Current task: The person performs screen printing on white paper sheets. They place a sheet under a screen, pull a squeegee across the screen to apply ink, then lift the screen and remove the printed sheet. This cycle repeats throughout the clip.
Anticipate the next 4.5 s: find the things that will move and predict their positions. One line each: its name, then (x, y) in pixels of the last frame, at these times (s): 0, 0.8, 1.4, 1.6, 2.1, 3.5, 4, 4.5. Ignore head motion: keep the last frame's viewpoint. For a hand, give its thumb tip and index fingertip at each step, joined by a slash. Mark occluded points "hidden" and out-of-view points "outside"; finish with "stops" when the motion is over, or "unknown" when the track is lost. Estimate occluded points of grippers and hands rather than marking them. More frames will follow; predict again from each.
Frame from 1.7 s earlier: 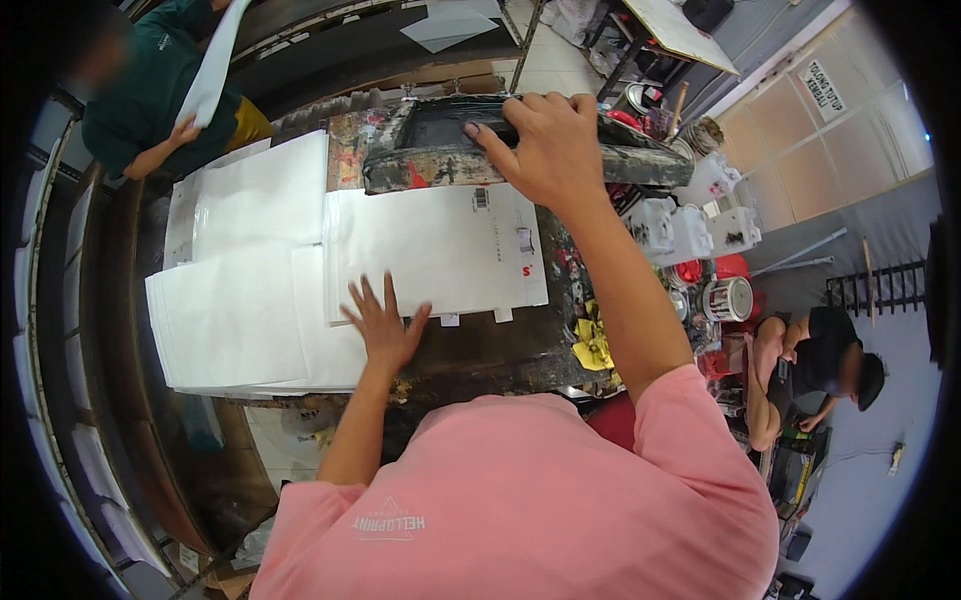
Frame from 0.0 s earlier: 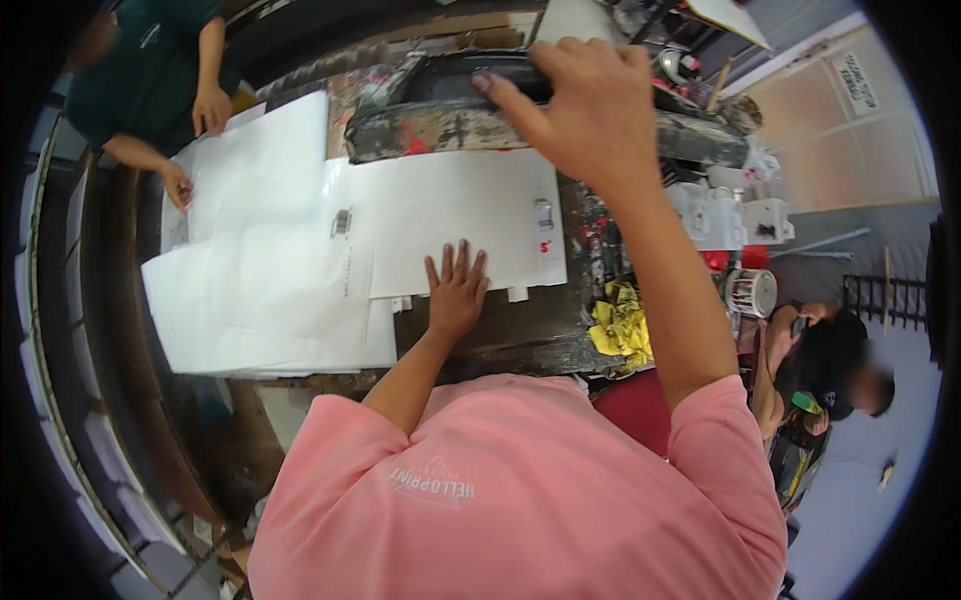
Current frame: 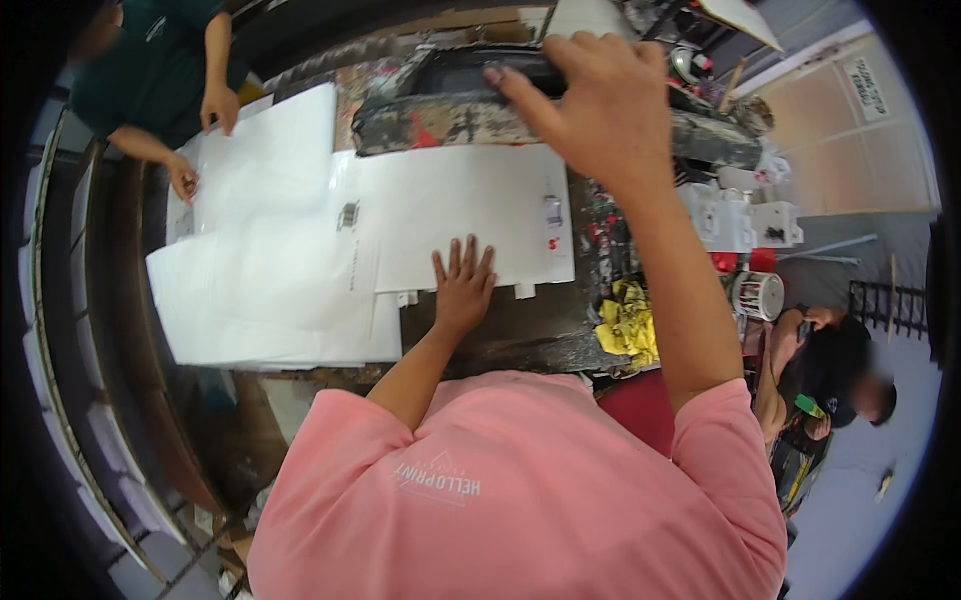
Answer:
ink-stained wooden screen printing frame: (541, 102) (526, 174) (526, 165) (526, 165) (548, 114) stops
small black squeegee: (538, 76) (537, 251) (516, 128) (529, 218) (540, 105) (538, 87) (532, 64) (539, 91)
white paper sheet: (466, 216) (466, 216) (466, 216) (466, 216) (452, 224) (116, 135) stops
left hand: (493, 276)/(488, 247) (402, 275)/(452, 279) (403, 281)/(450, 289) (405, 284)/(451, 288) (426, 280)/(376, 247) (507, 273)/(490, 234) (509, 259)/(503, 231) (501, 269)/(492, 236)
right hand: (494, 85)/(553, 64) (542, 269)/(527, 245) (517, 153)/(506, 142) (532, 235)/(524, 217) (498, 105)/(551, 99) (492, 90)/(550, 74) (486, 68)/(545, 50) (491, 93)/(549, 79)

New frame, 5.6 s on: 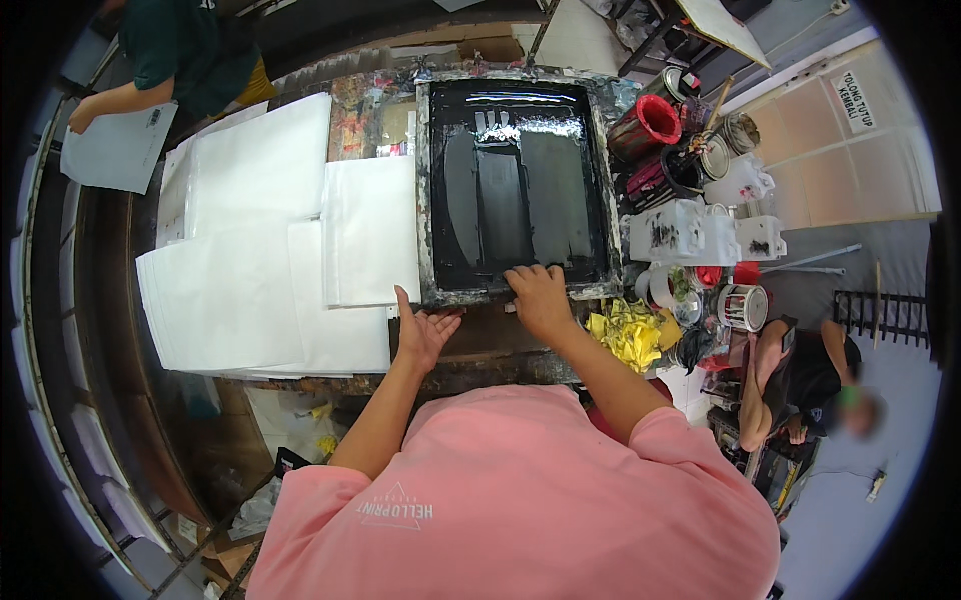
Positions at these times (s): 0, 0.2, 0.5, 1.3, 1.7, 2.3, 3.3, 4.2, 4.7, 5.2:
ink-stained wooden screen printing frame: (515, 187) (515, 187) (515, 187) (535, 125) (530, 101) (546, 133) (521, 186) stops
small black squeegee: (515, 279) (510, 250) (505, 155) (542, 127) (545, 68) (539, 110) (522, 248) (502, 177) (514, 267) (502, 150)
white paper sheet: (371, 232) (371, 232) (371, 232) (440, 243) (429, 226) (179, 53) stops
left hand: (393, 286)/(441, 298) (395, 294)/(433, 310) (395, 296)/(431, 312) (420, 311)/(372, 281) (397, 268)/(359, 245) (476, 298)/(474, 267) (393, 288)/(434, 288) (401, 307)/(436, 308) (407, 291)/(432, 295) (405, 298)/(427, 313)
right hand: (519, 298)/(508, 276) (510, 259)/(502, 240) (507, 177)/(497, 163) (503, 129)/(554, 119) (502, 70)/(554, 62) (500, 113)/(550, 100) (532, 254)/(518, 227) (508, 194)/(495, 175) (513, 285)/(505, 261) (501, 168)/(490, 154)

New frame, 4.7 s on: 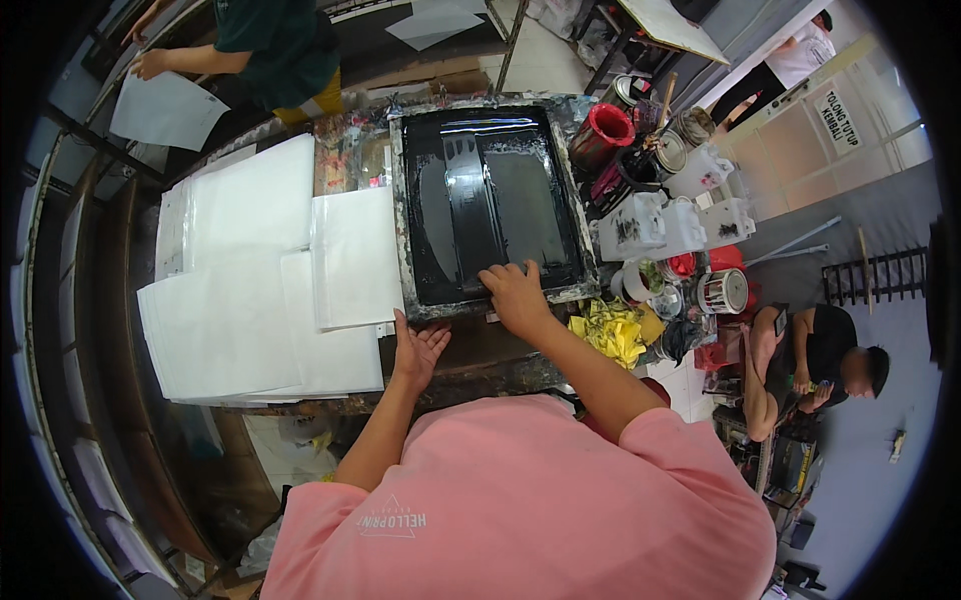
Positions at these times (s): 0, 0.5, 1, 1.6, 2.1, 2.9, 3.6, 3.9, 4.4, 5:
ink-stained wooden screen printing frame: (491, 207) (491, 207) (502, 179) (485, 136) (497, 145) (501, 142) (497, 149) (491, 146) (489, 202) (488, 209)
small black squeegee: (493, 280) (472, 175) (498, 220) (483, 105) (483, 121) (474, 105) (495, 121) (499, 133) (495, 272) (474, 180)
white paper sheet: (357, 256) (357, 256) (357, 256) (418, 258) (328, 259) (227, 83) stops
left hand: (394, 310)/(419, 317) (393, 318)/(416, 334) (353, 300)/(405, 271) (417, 322)/(370, 293) (270, 295)/(238, 284) (489, 307)/(478, 277) (487, 297)/(460, 261) (495, 326)/(451, 277) (381, 314)/(424, 323) (389, 319)/(425, 333)
right hand: (493, 298)/(483, 276) (473, 192)/(462, 180) (467, 237)/(496, 207) (443, 108)/(497, 96) (448, 127)/(490, 99) (437, 115)/(481, 87) (459, 135)/(497, 110) (464, 140)/(505, 128) (505, 284)/(489, 267) (481, 198)/(469, 191)

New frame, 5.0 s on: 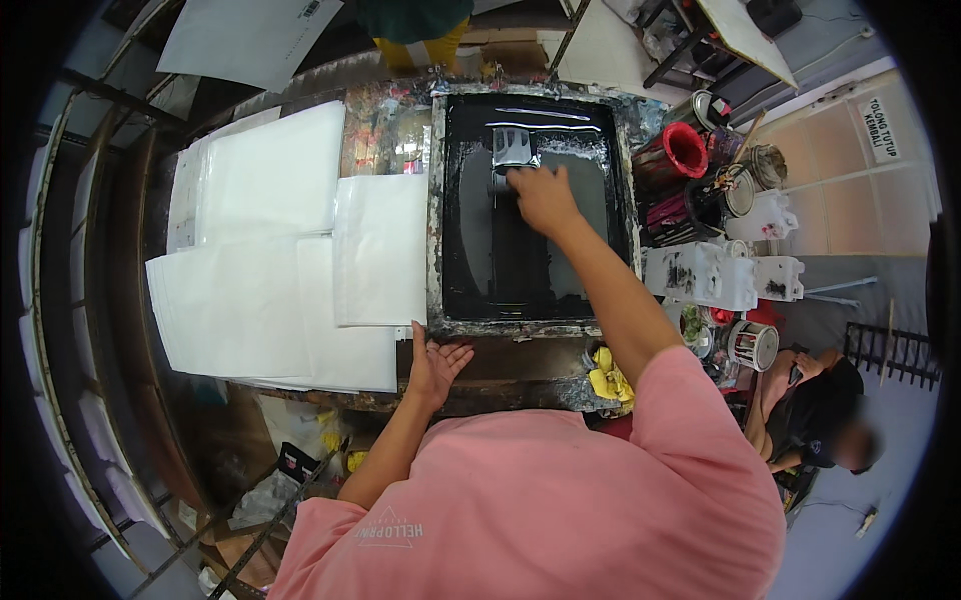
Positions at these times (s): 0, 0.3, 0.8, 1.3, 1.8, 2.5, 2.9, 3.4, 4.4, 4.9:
ink-stained wooden screen printing frame: (533, 211) (540, 208) (559, 170) (558, 147) (567, 168) (585, 168) (570, 167) (537, 213) (525, 207) (533, 152)
small black squeegee: (521, 177) (536, 291) (558, 171) (572, 122) (562, 157) (554, 126) (562, 140) (529, 294) (552, 252) (570, 144)
white paper sheet: (381, 250) (381, 250) (455, 264) (432, 259) (261, 87) stops
white paper sheet: hidden hidden hidden hidden (465, 274) (465, 274) (465, 274) (465, 274) (465, 274) (432, 257)
left hand: (411, 322)/(446, 332) (404, 324)/(446, 324) (423, 332)/(376, 298) (363, 291)/(334, 269) (499, 313)/(489, 276) (508, 317)/(502, 284) (517, 316)/(508, 279) (401, 318)/(441, 318) (408, 345)/(446, 290) (449, 317)/(397, 282)
right hand: (526, 199)/(514, 188) (526, 305)/(537, 279) (517, 171)/(575, 157) (521, 123)/(581, 105) (511, 161)/(574, 138) (499, 142)/(567, 109) (505, 154)/(571, 123) (538, 307)/(525, 281) (517, 263)/(551, 228) (529, 143)/(574, 116)

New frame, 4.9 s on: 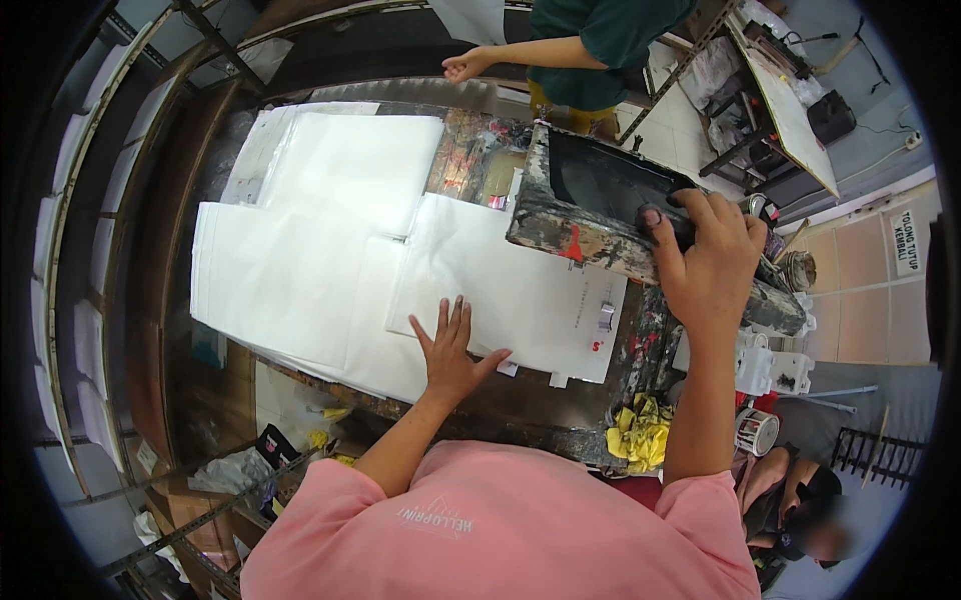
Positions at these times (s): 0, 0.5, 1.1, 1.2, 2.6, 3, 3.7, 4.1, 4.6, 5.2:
ink-stained wooden screen printing frame: (638, 222) (651, 230) (672, 256) (673, 255) (596, 272) (596, 272) (656, 235) (654, 218) (654, 240) (652, 236)
small black squeegee: (676, 225) (673, 204) (657, 225) (657, 223) (572, 303) (584, 300) (669, 222) (685, 190) (664, 228) (664, 201)
white paper sheet: (508, 288) (412, 260) (443, 57) stops
white paper sheet: hidden (564, 319) (564, 319) (564, 319) (564, 319) (564, 319) (520, 298) (524, 284) (392, 245) (392, 245)
left hand: (498, 348)/(459, 303) (357, 278)/(335, 255) unknown
right hand: (647, 216)/(682, 204) (641, 196)/(680, 186) (624, 219)/(671, 213) (624, 216)/(670, 211) (570, 308)/(568, 287) (580, 317)/(579, 295) (638, 214)/(677, 205) (660, 175)/(689, 177) (637, 219)/(674, 208) (634, 194)/(676, 192)

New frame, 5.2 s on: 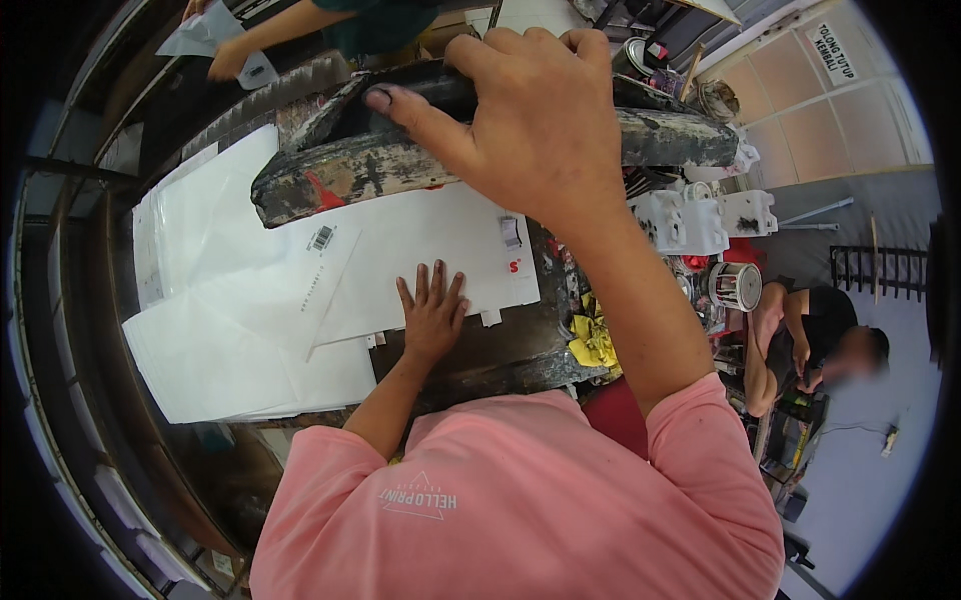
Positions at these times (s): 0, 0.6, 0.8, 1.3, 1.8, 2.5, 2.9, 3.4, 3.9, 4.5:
ink-stained wooden screen printing frame: (488, 135) (498, 140) (492, 142) (477, 193) (477, 193) (473, 160) (433, 112) (483, 152) (496, 156) (493, 168)
small black squeegee: (444, 96) (471, 129) (466, 149) (494, 292) (460, 159) (469, 138) (471, 62) (467, 115) (458, 132) (469, 163)
white paper sheet: (435, 258) (435, 258) (435, 258) (435, 258) (435, 258) (405, 265) (389, 260) (297, 298) (241, 295) (241, 295)
left hand: (464, 304)/(459, 274) (472, 299)/(467, 267) (454, 290)/(420, 250) (374, 318)/(420, 317) (379, 319)/(416, 326) (401, 307)/(351, 277) (407, 329)/(346, 304) (242, 331)/(208, 331) (465, 303)/(454, 272) (408, 308)/(397, 253)
right hand: (390, 113)/(464, 76) (420, 145)/(482, 109) (420, 171)/(472, 118) (494, 312)/(482, 288) (463, 177)/(451, 156) (421, 147)/(484, 119) (412, 69)/(475, 40) (415, 126)/(480, 93) (403, 144)/(479, 107) (430, 186)/(471, 120)

